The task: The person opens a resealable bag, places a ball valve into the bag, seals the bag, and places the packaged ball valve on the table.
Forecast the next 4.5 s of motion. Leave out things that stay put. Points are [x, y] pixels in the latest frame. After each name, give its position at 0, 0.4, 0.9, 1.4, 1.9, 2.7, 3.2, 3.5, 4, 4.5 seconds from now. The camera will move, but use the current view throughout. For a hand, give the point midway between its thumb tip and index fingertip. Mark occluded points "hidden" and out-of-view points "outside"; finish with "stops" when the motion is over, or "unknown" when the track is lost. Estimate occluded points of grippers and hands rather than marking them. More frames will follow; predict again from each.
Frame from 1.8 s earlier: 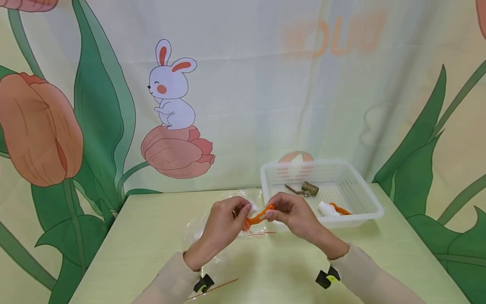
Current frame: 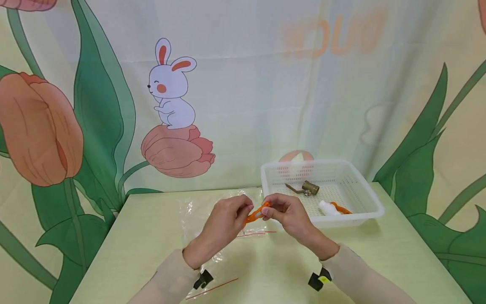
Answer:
white ball valve with orange handle: [254, 215] [256, 211] [253, 224] [252, 226] [258, 218] [252, 239] [254, 239] [249, 238] [246, 233] [248, 231]
clear resealable bag with red strip: [209, 219] [211, 219] [208, 220] [213, 218] [223, 208] [251, 229] [254, 229] [250, 228] stops
left hand: [247, 203] [248, 205] [247, 204] [252, 208] [256, 207] [255, 203] [249, 199] [245, 198] [236, 194] [237, 196]
right hand: [254, 202] [255, 202] [251, 216] [252, 217] [252, 207] [253, 215] [248, 211] [250, 207] [254, 200] [248, 206]

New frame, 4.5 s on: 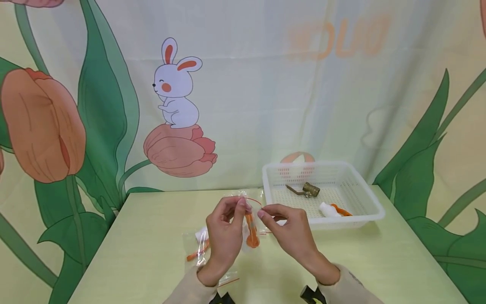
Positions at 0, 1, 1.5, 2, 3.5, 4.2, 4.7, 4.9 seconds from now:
white ball valve with orange handle: [251, 231] [254, 236] [252, 241] [262, 239] [255, 241] [262, 243] stops
clear resealable bag with red strip: [253, 225] [254, 227] [253, 226] [259, 226] [259, 226] [262, 227] stops
left hand: [241, 196] [241, 198] [235, 203] [238, 195] [254, 199] [258, 200] [253, 201] [252, 201]
right hand: [251, 206] [257, 204] [261, 200] stops

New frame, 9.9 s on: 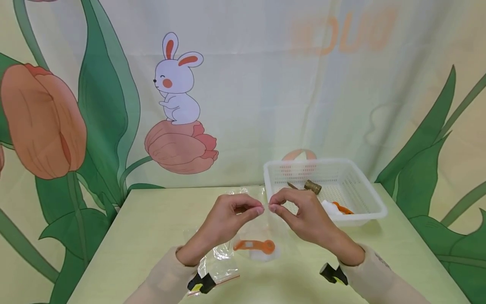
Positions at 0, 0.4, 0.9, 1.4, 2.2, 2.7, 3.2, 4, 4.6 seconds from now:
white ball valve with orange handle: [258, 248] [258, 247] [260, 248] [262, 244] [265, 241] [268, 241] [272, 238] [265, 237] [264, 239]
clear resealable bag with red strip: [261, 233] [261, 232] [263, 233] [265, 230] [266, 227] [268, 226] [269, 225] [264, 223] [264, 225]
left hand: [256, 205] [257, 204] [256, 203] [254, 203] [246, 204] [245, 207] [237, 206] [231, 205] [230, 205]
right hand: [261, 202] [262, 203] [264, 201] [268, 200] [270, 196] [273, 196] [278, 194] stops

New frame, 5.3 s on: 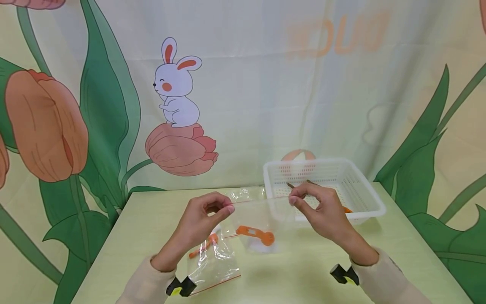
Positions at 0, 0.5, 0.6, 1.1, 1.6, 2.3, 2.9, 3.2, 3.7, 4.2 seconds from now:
white ball valve with orange handle: [258, 237] [256, 234] [255, 234] [249, 232] [241, 233] [244, 239] [243, 239] [242, 237] [239, 237] [236, 235]
clear resealable bag with red strip: [260, 225] [258, 222] [258, 222] [256, 220] [249, 222] [250, 226] [248, 226] [247, 225] stops
left hand: [229, 203] [228, 199] [228, 198] [232, 195] [236, 195] [239, 198] [236, 196] [235, 196] [233, 195] [230, 195]
right hand: [279, 196] [281, 196] [281, 196] [284, 197] [268, 193] [246, 200] [247, 200] [249, 200] [251, 200] [256, 201]

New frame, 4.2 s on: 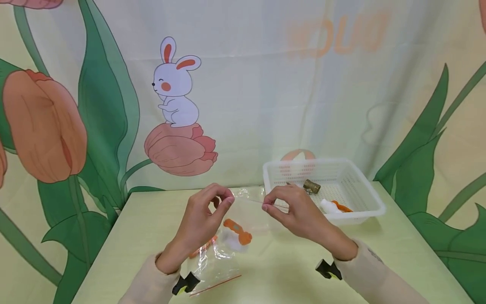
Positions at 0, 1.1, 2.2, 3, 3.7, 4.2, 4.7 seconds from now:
white ball valve with orange handle: [236, 235] [237, 237] [228, 234] [239, 229] [247, 230] [247, 244] [246, 255]
clear resealable bag with red strip: [244, 225] [245, 226] [239, 225] [246, 220] [253, 223] [260, 247] [251, 269]
left hand: [230, 195] [226, 197] [223, 196] [234, 192] [241, 200] [241, 228] [231, 252]
right hand: [256, 201] [267, 202] [275, 200] [285, 209] [290, 210] [291, 212] [288, 215]

